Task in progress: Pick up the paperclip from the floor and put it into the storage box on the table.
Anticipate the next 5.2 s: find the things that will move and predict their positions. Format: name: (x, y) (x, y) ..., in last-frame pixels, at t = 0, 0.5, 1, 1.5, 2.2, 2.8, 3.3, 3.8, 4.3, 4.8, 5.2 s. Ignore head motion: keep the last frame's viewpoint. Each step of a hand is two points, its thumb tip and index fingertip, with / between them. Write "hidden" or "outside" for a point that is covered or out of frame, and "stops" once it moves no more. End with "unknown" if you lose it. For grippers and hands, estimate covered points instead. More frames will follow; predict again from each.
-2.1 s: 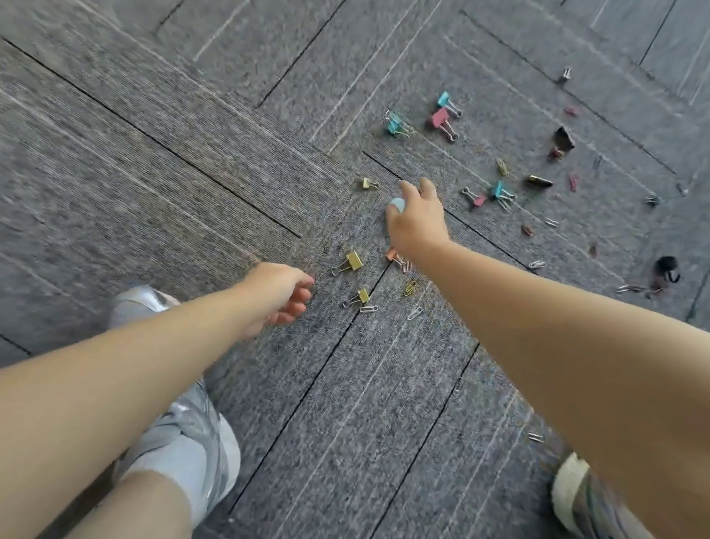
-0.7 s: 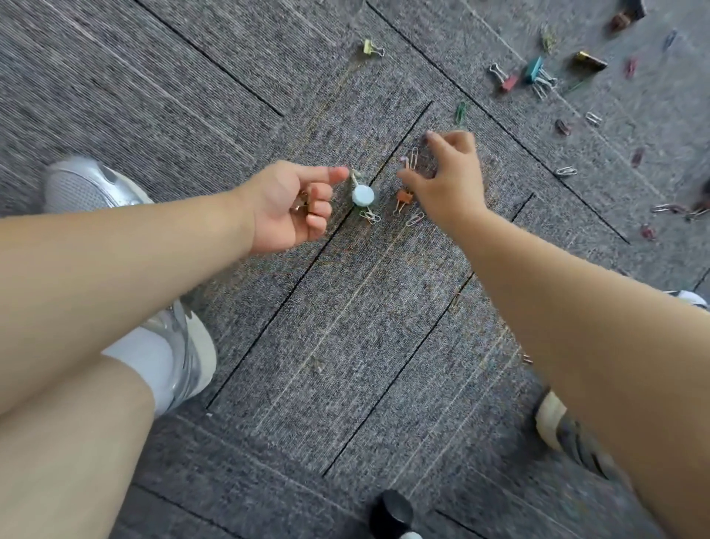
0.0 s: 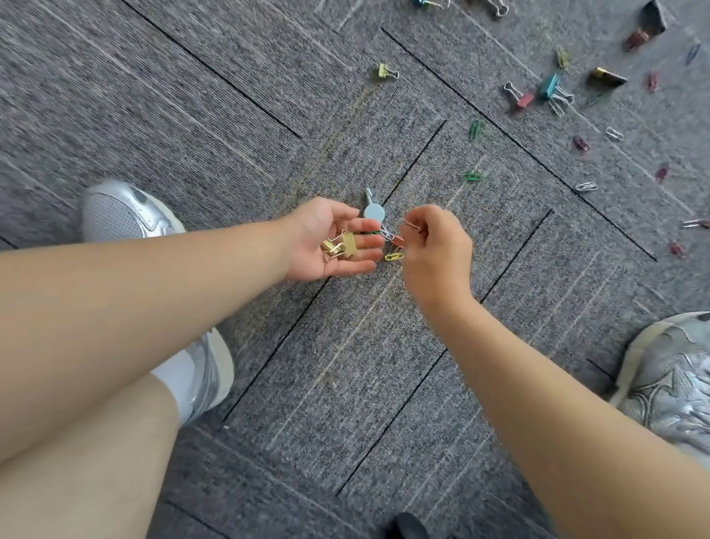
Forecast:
light blue round hook: (374, 212) (374, 212) (370, 211) (296, 228) (300, 233) (301, 227) (291, 229) (307, 230) (313, 235) (324, 221) (364, 187)
yellow binder clip: (347, 243) (322, 236) (318, 241) (312, 232) (313, 234) (313, 235) (297, 242) hidden hidden hidden hidden
yellow binder clip: (330, 248) (306, 242) (301, 246) hidden hidden hidden hidden hidden hidden hidden hidden
left hand: (358, 217)/(379, 231) (334, 210)/(346, 219) (319, 212)/(343, 229) (312, 207)/(335, 210) (310, 224)/(319, 227) (314, 209)/(336, 217) (303, 221)/(325, 225) (320, 218)/(338, 223) (324, 223)/(345, 231) (330, 206)/(360, 216) (384, 178)/(395, 178)
right hand: (413, 220)/(409, 217) (403, 217)/(412, 221) (354, 208)/(369, 189) (366, 213)/(365, 207) (377, 231)/(379, 223) (375, 193)/(372, 191) (352, 208)/(358, 206) (354, 259)/(372, 217) (394, 249)/(391, 247) (411, 176)/(407, 180) (468, 168)/(480, 158)

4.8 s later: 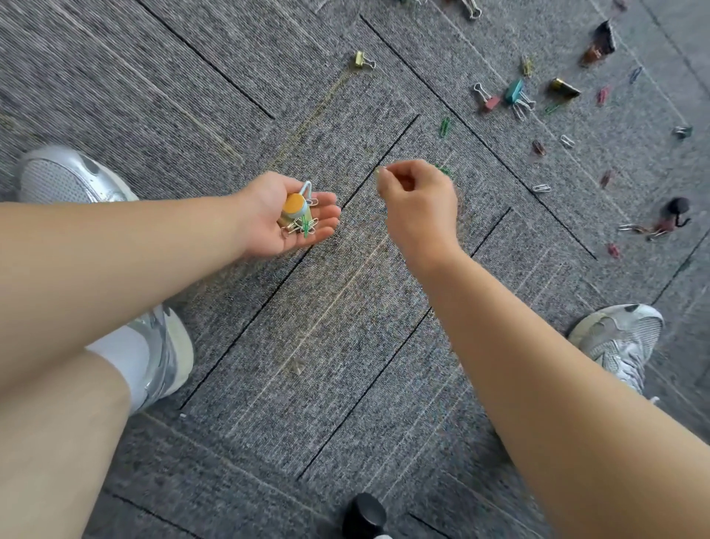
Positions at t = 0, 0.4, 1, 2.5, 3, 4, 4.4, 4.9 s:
light blue round hook: (295, 206) (339, 172) (357, 186) (292, 92) (323, 33) (293, 22) (264, 4) outside
large pink binder clip: outside outside outside outside outside outside (394, 42) (330, 99)
left hand: (302, 190)/(333, 202) (357, 166)/(369, 166) (373, 176)/(394, 182) (300, 77)/(328, 81) (336, 15)/(367, 16) outside/(306, 2) outside outside
right hand: (384, 166)/(380, 169) (438, 162)/(449, 154) (379, 168)/(379, 166) (344, 45)/(345, 38) outside outside outside (301, 55)/(338, 52)

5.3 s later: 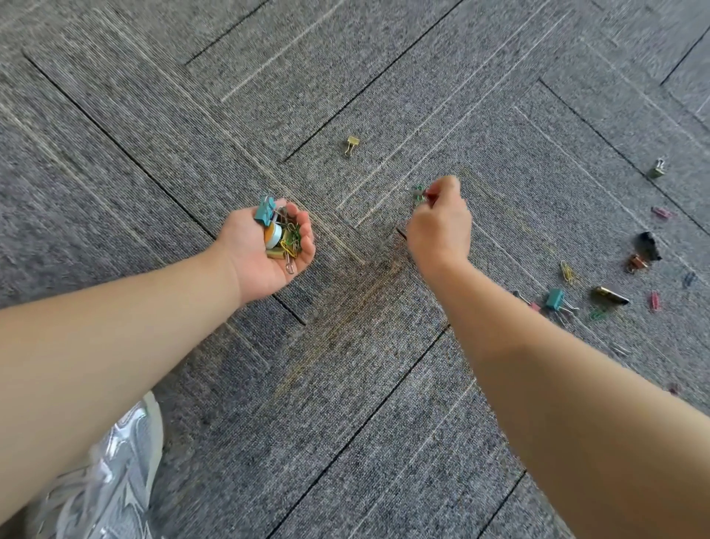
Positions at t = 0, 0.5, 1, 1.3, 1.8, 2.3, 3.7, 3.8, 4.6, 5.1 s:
light blue round hook: (273, 235) (269, 231) (274, 215) (265, 197) (303, 190) hidden hidden hidden hidden hidden
small pale yellow binder clip: (353, 143) (353, 143) (353, 143) (353, 143) outside hidden hidden hidden hidden hidden
large pink binder clip: (430, 198) (431, 180) (422, 181) (380, 141) (408, 166) hidden hidden hidden hidden hidden
teal binder clip: (265, 211) (262, 205) (268, 189) (258, 171) (298, 159) hidden hidden hidden hidden hidden
left hand: (287, 211)/(295, 210) (285, 206)/(293, 206) (289, 189)/(296, 189) (280, 173)/(285, 173) (312, 165)/(328, 164) unknown
right hand: (429, 198)/(427, 190) (421, 175)/(432, 179) (417, 167)/(427, 169) (363, 133)/(377, 124) (394, 163)/(398, 169) unknown

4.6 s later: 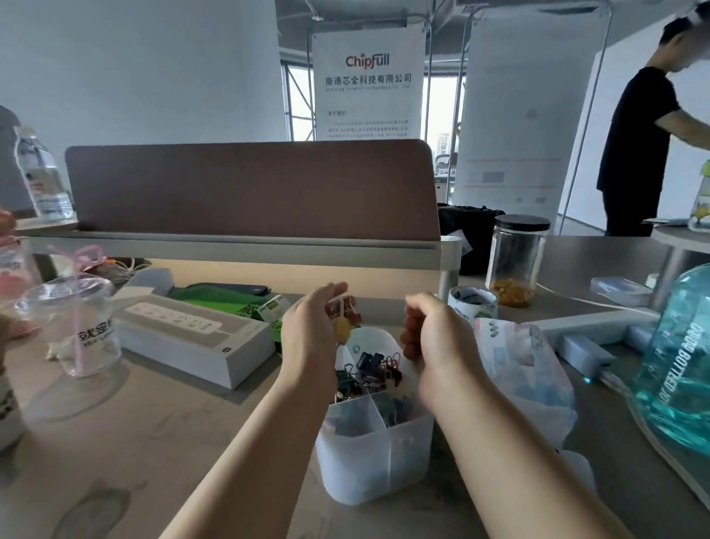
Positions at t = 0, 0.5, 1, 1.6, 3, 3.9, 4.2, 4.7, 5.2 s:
left hand: (331, 288)/(350, 286) (306, 273)/(343, 290) (128, 269)/(149, 288) unknown
right hand: (404, 301)/(401, 314) (389, 305)/(387, 322) (244, 285)/(248, 323) unknown

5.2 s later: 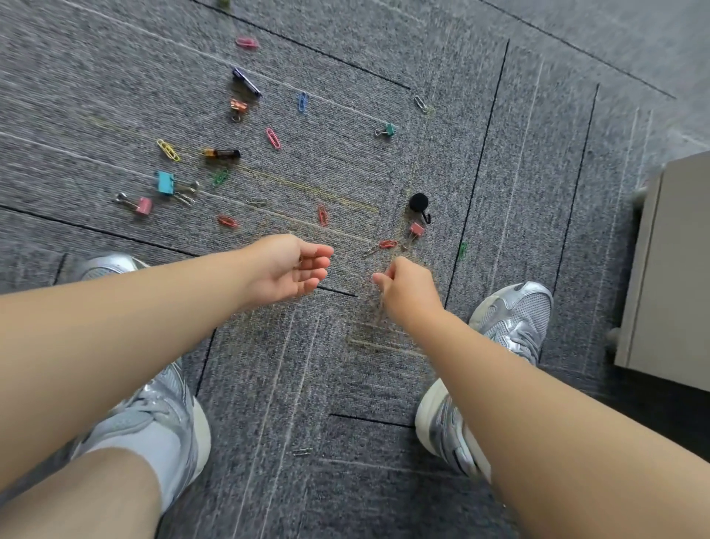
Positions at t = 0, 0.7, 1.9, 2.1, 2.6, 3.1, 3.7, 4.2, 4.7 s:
black round hook: (418, 203) (418, 203) (286, 278) (277, 277) (285, 274) (318, 261) (285, 240) (272, 209) (256, 210)
small pink binder clip: (416, 230) (416, 230) (416, 230) (378, 247) (284, 287) (293, 266) (303, 239) (283, 199) (264, 198)
small teal binder clip: (388, 130) (388, 130) (388, 130) (388, 130) (388, 130) (388, 130) (388, 130) (388, 130) (326, 186)
left hand: (320, 251)/(334, 254) (256, 238)/(266, 240) (316, 261)/(316, 268) (311, 257)/(319, 267) (315, 263)/(329, 265) (350, 252)/(363, 256) (308, 228)/(331, 231) (291, 175)/(288, 177) (256, 161)/(268, 175)
right hand: (377, 271)/(385, 282) (382, 210)/(405, 187) (336, 288)/(355, 290) (338, 307)/(338, 304) (377, 275)/(383, 272) (341, 252)/(342, 259) (440, 237)/(438, 244) (396, 111)/(399, 106) (396, 148)/(388, 145)

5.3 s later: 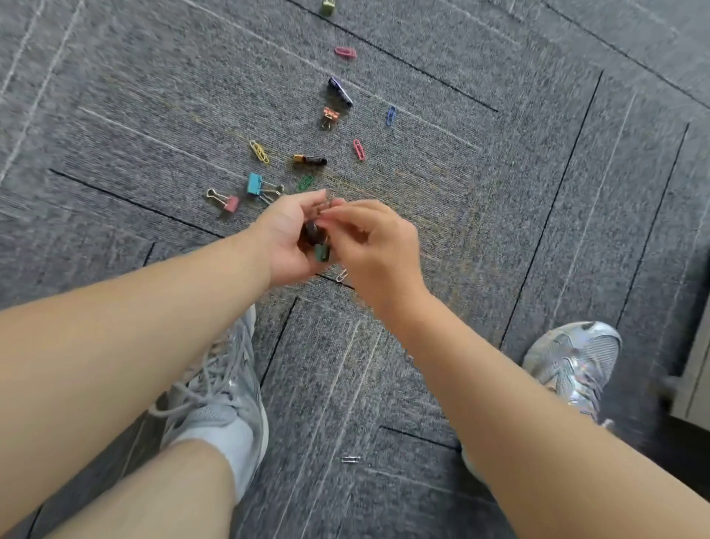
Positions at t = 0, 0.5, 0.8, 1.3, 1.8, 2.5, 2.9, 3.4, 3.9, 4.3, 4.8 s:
black round hook: (312, 232) (248, 241) (252, 258) (235, 210) (229, 199) (198, 200) (199, 192) (179, 197) (165, 210) (178, 203) (162, 207)
small pink binder clip: (312, 223) (284, 241) (266, 251) (245, 204) hidden hidden hidden hidden hidden hidden hidden
small teal binder clip: (322, 253) (254, 255) (263, 272) (257, 223) hidden hidden hidden hidden hidden hidden hidden
teal binder clip: (255, 183) (255, 183) (255, 183) (255, 183) (255, 183) (255, 183) (255, 183) (255, 183) (255, 183) (250, 177) (243, 168)
red paperclip: (306, 227) (306, 227) (306, 227) (306, 227) (308, 224) (311, 219) (322, 215) hidden hidden hidden hidden
left hand: (332, 192)/(344, 205) (273, 205)/(268, 216) (274, 234)/(288, 234) (248, 187)/(268, 182) (239, 178)/(249, 174) (209, 158)/(218, 167) (210, 167)/(224, 164) (192, 168)/(188, 170) (173, 175)/(185, 174) (190, 177)/(202, 177) (173, 182)/(185, 179)
right hand: (330, 222)/(323, 213) (389, 235)/(392, 239) (352, 280)/(350, 280) (341, 262)/(346, 266) (264, 190)/(259, 175) (329, 222)/(321, 209) (342, 222)/(332, 206) (225, 142)/(218, 143) (267, 195)/(277, 182) (192, 175)/(192, 176) (227, 168)/(239, 157)

